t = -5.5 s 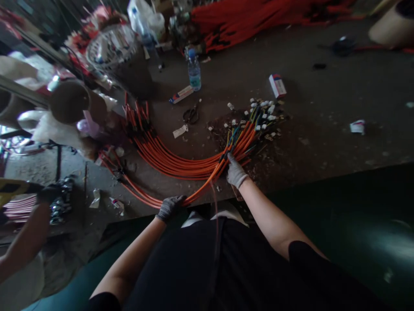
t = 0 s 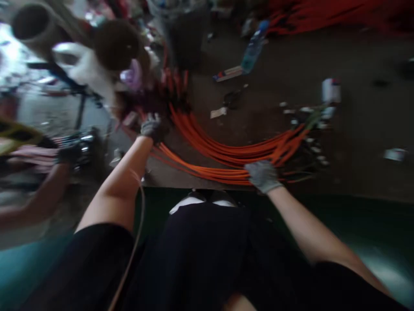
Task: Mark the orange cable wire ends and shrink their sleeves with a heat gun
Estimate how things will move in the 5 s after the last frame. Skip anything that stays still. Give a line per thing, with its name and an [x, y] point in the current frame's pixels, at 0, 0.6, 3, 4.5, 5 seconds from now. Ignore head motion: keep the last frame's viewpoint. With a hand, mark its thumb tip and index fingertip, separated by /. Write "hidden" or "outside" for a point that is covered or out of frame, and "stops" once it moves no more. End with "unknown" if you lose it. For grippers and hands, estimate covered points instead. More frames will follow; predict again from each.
bunch of orange cables: [217, 175] [215, 165] [213, 171] hidden hidden
bunch of orange cables: hidden hidden hidden [217, 149] [197, 163]
left hand: [183, 126]/[174, 122] [222, 168]/[221, 163] [210, 175]/[210, 172] [193, 91]/[200, 109] [161, 65]/[173, 71]
right hand: [244, 171]/[246, 171] [283, 149]/[275, 152] [282, 166]/[274, 168] unknown

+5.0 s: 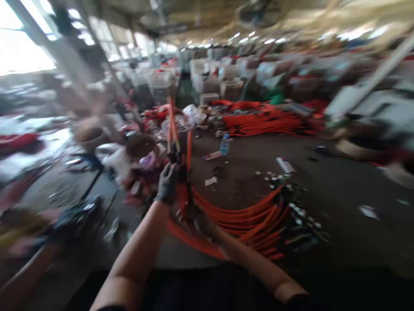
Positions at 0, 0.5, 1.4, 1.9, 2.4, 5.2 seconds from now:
bunch of orange cables: [201, 226] [196, 245] [200, 219] [210, 236] [216, 248] hidden
left hand: [178, 162]/[183, 162] [144, 137]/[151, 141] unknown
right hand: [184, 207]/[184, 212] [175, 227]/[180, 224] [178, 197]/[172, 186] [208, 227]/[207, 206] [242, 257]/[239, 251] [208, 221]/[212, 220]

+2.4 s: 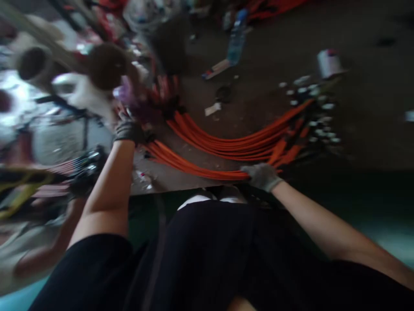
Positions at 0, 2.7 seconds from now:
left hand: [179, 138]/[171, 121] [192, 83]/[197, 96]
right hand: [242, 177]/[240, 173] [207, 153]/[212, 151]

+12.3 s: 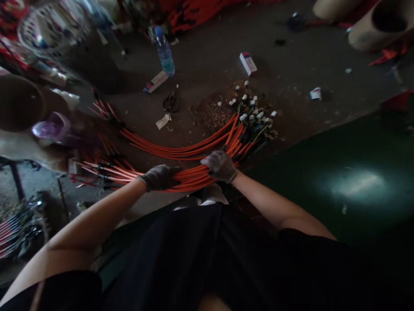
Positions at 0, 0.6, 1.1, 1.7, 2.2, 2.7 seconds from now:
bunch of orange cables: [184, 175] [200, 175] [189, 176] hidden hidden hidden
bunch of orange cables: [175, 153] [175, 153] [175, 153] [175, 153] [165, 158] [153, 155]
left hand: [180, 182]/[182, 171] [175, 186]/[174, 180] [173, 184]/[169, 175] [184, 200]/[180, 182] [143, 149]/[148, 151] [134, 135]/[140, 138]
right hand: [204, 173]/[200, 163] [239, 153]/[234, 142] [214, 170]/[209, 162] [187, 166]/[186, 160] [166, 159]/[164, 148] [157, 154]/[160, 151]

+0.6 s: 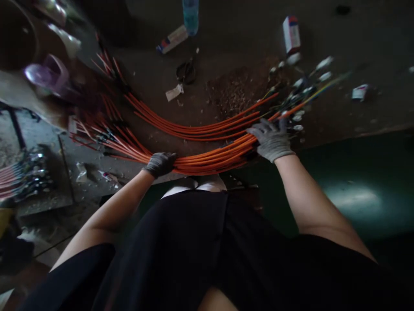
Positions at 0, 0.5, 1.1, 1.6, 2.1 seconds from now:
bunch of orange cables: [204, 159] [192, 158] hidden hidden hidden
bunch of orange cables: [191, 132] [191, 132] [191, 132] [171, 134] [161, 127]
left hand: [176, 165]/[176, 159] [174, 163]/[172, 153] [182, 180]/[182, 162] [148, 119]/[153, 123] [140, 101]/[146, 106]
right hand: [252, 144]/[248, 131] [219, 157]/[216, 148] [192, 147]/[192, 140] [171, 135]/[170, 123] [162, 127]/[166, 126]

